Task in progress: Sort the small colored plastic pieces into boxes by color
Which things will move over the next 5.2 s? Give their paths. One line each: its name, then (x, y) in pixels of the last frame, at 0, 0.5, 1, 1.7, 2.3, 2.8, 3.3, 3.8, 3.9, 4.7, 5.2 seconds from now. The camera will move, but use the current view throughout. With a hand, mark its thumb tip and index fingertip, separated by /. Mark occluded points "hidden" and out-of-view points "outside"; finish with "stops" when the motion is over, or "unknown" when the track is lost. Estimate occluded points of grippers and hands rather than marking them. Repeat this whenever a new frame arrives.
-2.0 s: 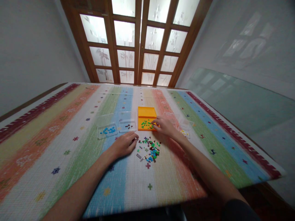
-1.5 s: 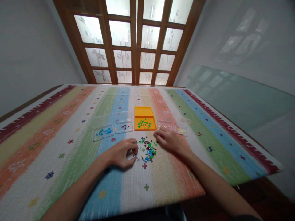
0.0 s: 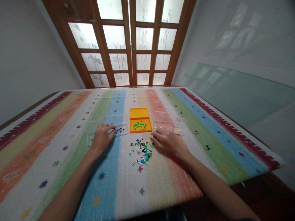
small brown plastic piece: (132, 144) (132, 144) (131, 144) (113, 129) (114, 130) (114, 130) hidden hidden hidden hidden hidden
small brown plastic piece: hidden hidden hidden (136, 145) (135, 145) (134, 146) (115, 127) (118, 128) (117, 127) stops
left hand: (116, 130)/(117, 130) (116, 129)/(119, 128) (131, 144)/(132, 146) (114, 128)/(115, 129) (135, 148)/(136, 150) (133, 149)/(133, 153) (114, 127)/(116, 129) (116, 128)/(117, 133) (115, 128)/(115, 133) (113, 130)/(116, 131) (109, 132)/(117, 131)

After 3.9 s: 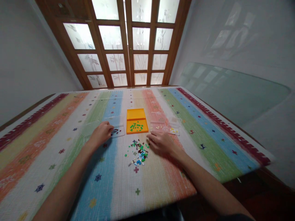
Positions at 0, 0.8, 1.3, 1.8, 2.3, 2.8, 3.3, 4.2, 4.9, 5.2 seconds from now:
small brown plastic piece: hidden hidden (139, 141) (139, 141) (139, 139) (139, 139) (122, 127) (121, 129) stops
left hand: (111, 130)/(112, 134) (110, 131)/(113, 132) (106, 133)/(114, 132) (111, 130)/(117, 129) (138, 140)/(140, 142) (139, 139)/(139, 144) (121, 129)/(124, 127) (130, 141)/(132, 140) (131, 146)/(132, 148) (129, 145)/(131, 147)

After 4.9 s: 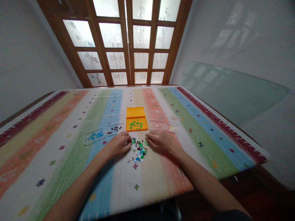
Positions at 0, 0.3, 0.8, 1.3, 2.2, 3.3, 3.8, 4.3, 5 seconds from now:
small brown plastic piece: (131, 141) (130, 140) (116, 129) (118, 128) (117, 129) hidden hidden hidden hidden
small brown plastic piece: hidden hidden hidden hidden (135, 139) (122, 126) (120, 126) hidden hidden
left hand: (130, 144)/(131, 146) (129, 142)/(130, 144) (116, 129)/(117, 130) (118, 128)/(119, 129) (134, 140)/(137, 140) (121, 127)/(123, 128) (121, 126)/(121, 128) (126, 133)/(128, 134) (134, 145)/(134, 146)

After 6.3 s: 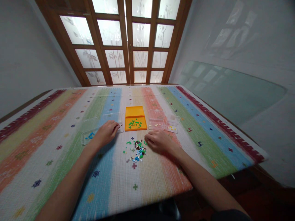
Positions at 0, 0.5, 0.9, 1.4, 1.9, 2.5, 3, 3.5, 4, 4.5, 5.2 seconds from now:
small brown plastic piece: hidden hidden hidden hidden (136, 144) (135, 145) (133, 142) (112, 126) (117, 126) (117, 127) (113, 126)
left hand: (119, 127)/(119, 130) (117, 128)/(122, 128) (119, 131)/(122, 130) (119, 133)/(122, 130) (135, 146)/(139, 144) (136, 147)/(136, 148) (133, 144)/(134, 145) (113, 126)/(113, 126) (116, 127)/(119, 127) (117, 129)/(118, 129) (115, 127)/(115, 127)

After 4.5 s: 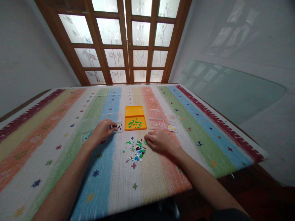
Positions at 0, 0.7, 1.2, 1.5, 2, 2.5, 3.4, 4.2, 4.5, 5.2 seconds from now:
small white plastic piece: hidden hidden hidden hidden hidden (137, 144) (137, 141) (157, 119) (154, 121) (152, 122)
left hand: (117, 129)/(118, 129) (114, 127)/(115, 126) (109, 127)/(112, 128) (110, 129)/(112, 125) (121, 133)/(123, 132) (131, 142)/(129, 146) (127, 137)/(125, 144) (126, 137)/(130, 140) stops
right hand: (149, 141)/(148, 143) (149, 140)/(148, 143) (149, 140)/(148, 143) (149, 140)/(148, 143) (149, 141)/(148, 142) (141, 145)/(136, 146) (139, 142)/(138, 144) (156, 121)/(157, 121) (154, 122)/(155, 122) (153, 124)/(153, 124)

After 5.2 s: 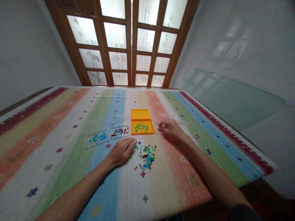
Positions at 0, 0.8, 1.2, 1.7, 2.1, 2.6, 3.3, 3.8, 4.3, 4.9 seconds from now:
small white plastic piece: hidden hidden hidden hidden hidden (148, 147) (148, 146) (156, 133) (161, 127) (158, 126)
right hand: (159, 128)/(159, 128) (161, 128)/(159, 129) (161, 128)/(160, 131) (163, 127)/(160, 127) (164, 129)/(162, 131) (152, 147)/(149, 149) (151, 148)/(148, 149) (158, 134)/(158, 135) (161, 128)/(161, 129) (159, 128)/(157, 127)

